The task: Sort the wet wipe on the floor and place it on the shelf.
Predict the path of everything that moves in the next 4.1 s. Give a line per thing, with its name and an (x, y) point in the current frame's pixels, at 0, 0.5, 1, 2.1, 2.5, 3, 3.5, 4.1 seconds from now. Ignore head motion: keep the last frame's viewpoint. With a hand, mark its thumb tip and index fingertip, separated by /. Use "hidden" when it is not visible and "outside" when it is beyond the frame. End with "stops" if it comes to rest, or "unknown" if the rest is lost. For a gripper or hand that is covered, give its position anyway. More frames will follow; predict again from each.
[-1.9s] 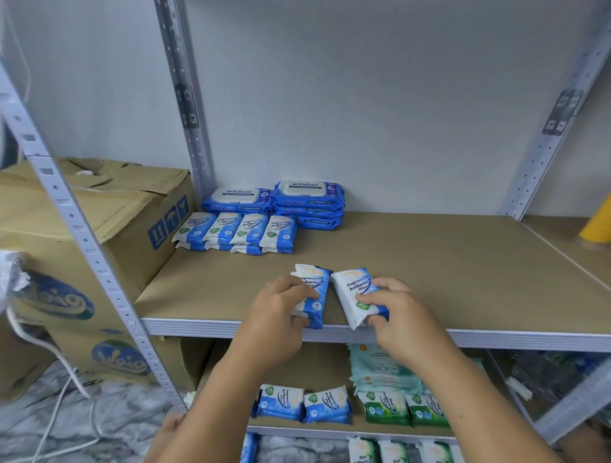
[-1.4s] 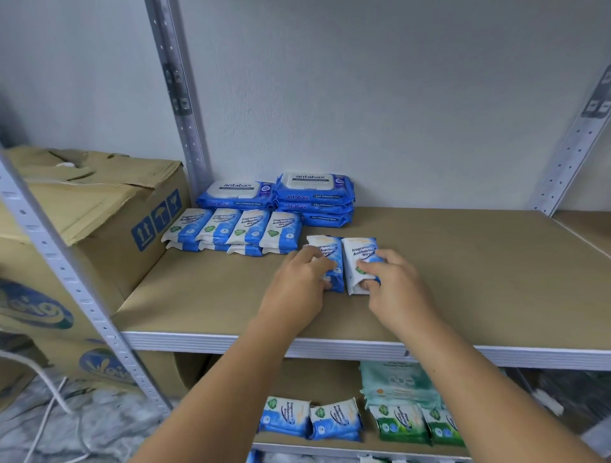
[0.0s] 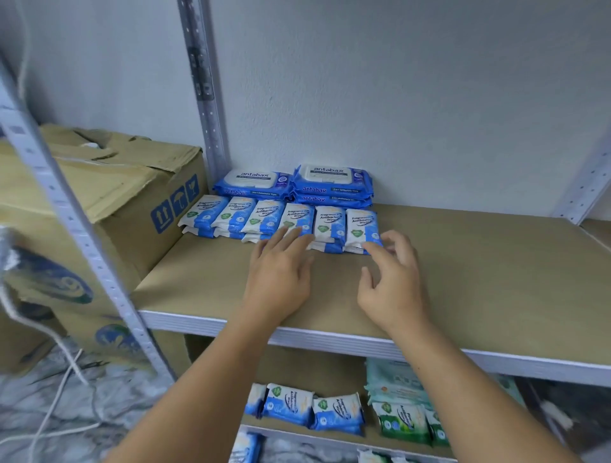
small blue and white wipe packs: hidden outside outside outside outside (265, 431) (275, 328) (280, 283)
small blue and white wipe packs: (245, 447) (245, 447) (245, 447) outside outside (327, 436) (331, 321) (326, 290)
left hand: (307, 257)/(310, 237) (243, 366)/(261, 347) (176, 456)/(191, 431) outside outside (255, 427)/(242, 389) (272, 316)/(262, 278) (265, 272)/(261, 257)
right hand: (366, 273)/(365, 247) (342, 402)/(325, 383) outside/(247, 461) outside outside (330, 456)/(326, 441) (331, 316)/(356, 289) (329, 283)/(331, 282)

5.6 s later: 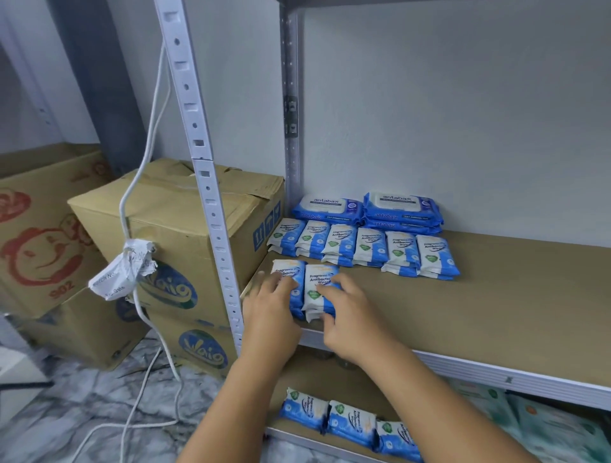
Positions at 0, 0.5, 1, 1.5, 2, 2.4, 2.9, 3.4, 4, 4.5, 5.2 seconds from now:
small blue and white wipe packs: (288, 284) (276, 255) (279, 253) (272, 261) stops
small blue and white wipe packs: (321, 289) (301, 267) stops
small blue and white wipe packs: (351, 423) (351, 423) (351, 423) (351, 423) (351, 423) (351, 423) (361, 427) (368, 427) outside outside (395, 318)
small blue and white wipe packs: (398, 440) (398, 440) (398, 440) (398, 440) (398, 440) (398, 440) (402, 436) (396, 416) outside outside (464, 323)
left hand: (287, 316)/(294, 285) (282, 282)/(279, 259) (288, 279)/(284, 247) (333, 342)/(351, 323) (362, 431)/(360, 404) (353, 417)/(359, 394) (350, 418)/(352, 402) (364, 426)/(354, 417) outside outside/(365, 460) (402, 307)/(388, 303)
right hand: (323, 312)/(318, 280) (296, 285)/(299, 261) (297, 284)/(309, 248) (405, 382)/(391, 364) outside (421, 453)/(414, 461) (400, 429)/(402, 448) (399, 410)/(406, 420) outside outside/(450, 443) (468, 305)/(477, 291)

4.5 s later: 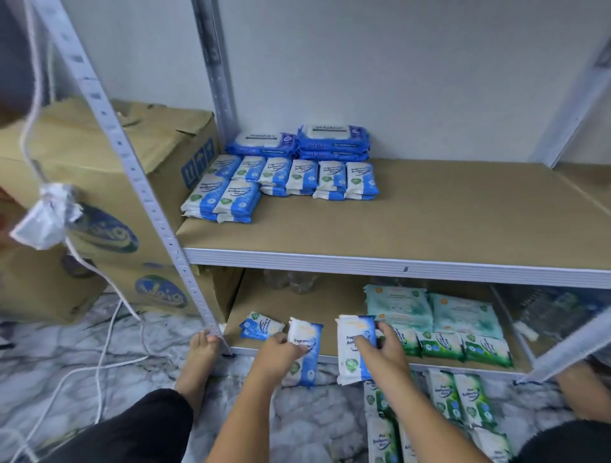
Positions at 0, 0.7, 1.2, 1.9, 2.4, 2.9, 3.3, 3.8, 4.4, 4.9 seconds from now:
small blue and white wipe packs: (303, 352) (307, 229) (309, 227) (303, 228) (301, 227) (302, 218) (304, 207) stops
small blue and white wipe packs: (356, 347) (361, 226) (340, 231) (342, 229) (343, 226) (335, 218) (334, 209) stops
left hand: (305, 347)/(301, 347) (312, 216)/(303, 217) (305, 209)/(291, 226) (305, 227)/(308, 214) (308, 238)/(308, 212) (296, 234)/(306, 214) (291, 224)/(307, 206) (297, 223)/(309, 201) (281, 259)/(286, 254) (251, 321)/(264, 324)
right hand: (357, 339)/(366, 325) (365, 209)/(374, 197) (342, 214)/(346, 204) (350, 222)/(334, 219) (333, 238)/(337, 219) (346, 231)/(333, 218) (343, 227)/(332, 210) (338, 225)/(330, 206) (331, 273)/(319, 265) (332, 315)/(325, 317)

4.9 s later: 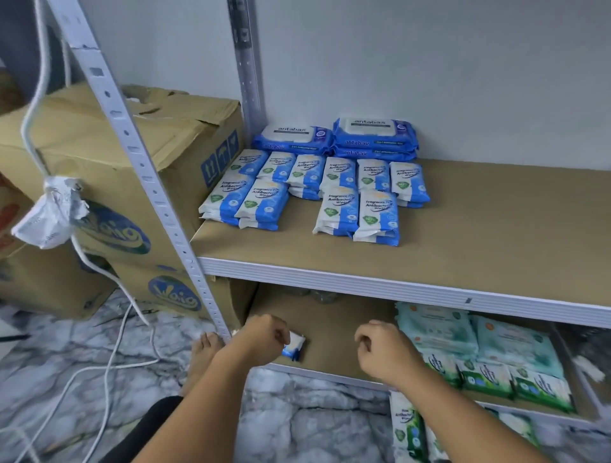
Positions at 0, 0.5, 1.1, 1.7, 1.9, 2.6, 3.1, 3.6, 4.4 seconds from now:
small blue and white wipe packs: (292, 345) (291, 338) (292, 338) (310, 361) (325, 344) (293, 240) (294, 240) (295, 241) (302, 208)
left hand: (271, 340)/(286, 345) (280, 342)/(289, 330) (288, 342)/(283, 332) (313, 353)/(303, 342) (330, 332)/(312, 317) (296, 226)/(280, 239) (296, 217)/(274, 212) (293, 277)/(306, 232) (291, 233)/(304, 204)
right hand: (366, 343)/(357, 344) (351, 343)/(348, 329) (355, 351)/(361, 336) (378, 338)/(369, 329) (405, 314)/(397, 313) (408, 238)/(412, 223) stops

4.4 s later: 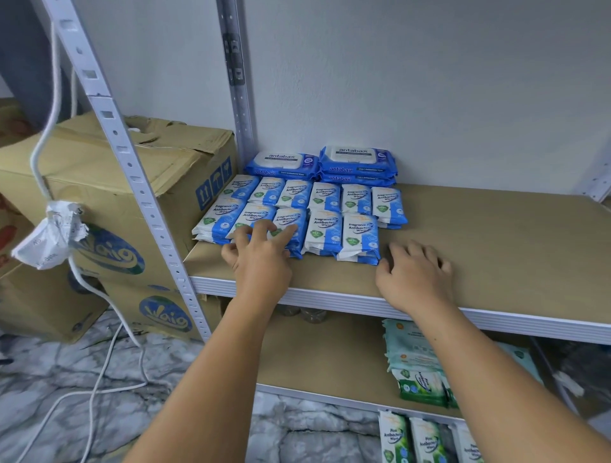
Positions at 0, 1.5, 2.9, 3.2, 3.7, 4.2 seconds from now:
stack of large teal wipe packs: (409, 346) (409, 346) (418, 340) (420, 338) (427, 353) (495, 424)
left hand: (279, 254)/(291, 227) (436, 379)/(420, 348) (410, 338)/(396, 329) (407, 337)/(386, 324) (413, 354)/(393, 332) (486, 418)/(435, 363)
right hand: (386, 259)/(391, 247) (519, 407)/(509, 389) (424, 335)/(436, 335) (432, 340)/(448, 330) (437, 357)/(454, 336) (517, 437)/(547, 398)

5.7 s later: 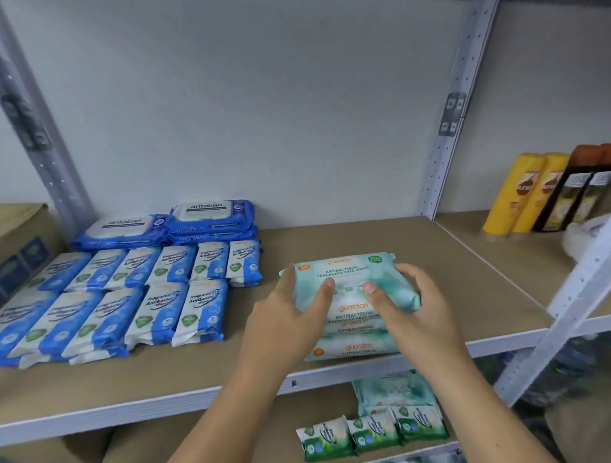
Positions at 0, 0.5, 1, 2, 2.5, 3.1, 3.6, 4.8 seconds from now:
stack of large teal wipe packs: (349, 301) (347, 304) (343, 299) (331, 215) (335, 217) (335, 217) (335, 217) hidden
left hand: (334, 277)/(300, 263) (334, 284)/(295, 262) (327, 349)/(342, 285) (326, 242)/(329, 202) (320, 250)/(316, 216) (352, 373)/(372, 342) (391, 416)/(378, 400) (381, 385)/(365, 374)
right hand: (368, 283)/(389, 264) (361, 327)/(370, 277) (376, 347)/(366, 284) (351, 242)/(345, 203) (370, 250)/(381, 205) (450, 360)/(436, 337) (484, 431)/(466, 408) (415, 378)/(420, 364)

